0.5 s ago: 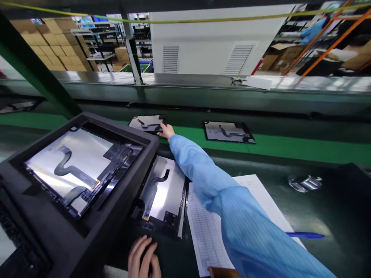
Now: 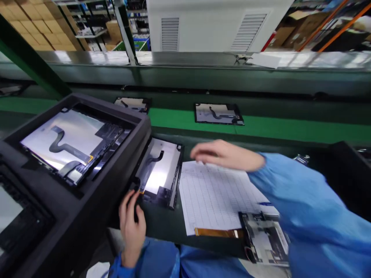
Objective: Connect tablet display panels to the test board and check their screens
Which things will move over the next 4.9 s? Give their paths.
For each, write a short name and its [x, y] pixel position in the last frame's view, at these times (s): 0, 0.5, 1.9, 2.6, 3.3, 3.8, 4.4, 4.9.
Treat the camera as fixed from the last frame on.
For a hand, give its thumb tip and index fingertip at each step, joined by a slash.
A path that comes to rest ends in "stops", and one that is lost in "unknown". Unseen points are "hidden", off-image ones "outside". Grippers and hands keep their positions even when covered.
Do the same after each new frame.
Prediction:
tablet display panel with black flex cable: [159, 171] [159, 171] [159, 171] [159, 171] [159, 171] [159, 171] [159, 171] [172, 180]
white printed paper form: [216, 196] [216, 196] [216, 196] [236, 189] hidden hidden hidden hidden
blue pen: [268, 204] [268, 204] [311, 192] [288, 187] hidden hidden hidden hidden
test board with orange ribbon cable: [265, 238] [285, 256] outside outside outside outside outside [273, 241]
left hand: [138, 205]/[139, 193] [151, 192]/[135, 181] [232, 246]/[236, 217] [250, 265]/[254, 233] unknown
right hand: [195, 158]/[190, 160] [233, 242]/[224, 235] [303, 194]/[292, 189] [267, 189]/[275, 188] unknown

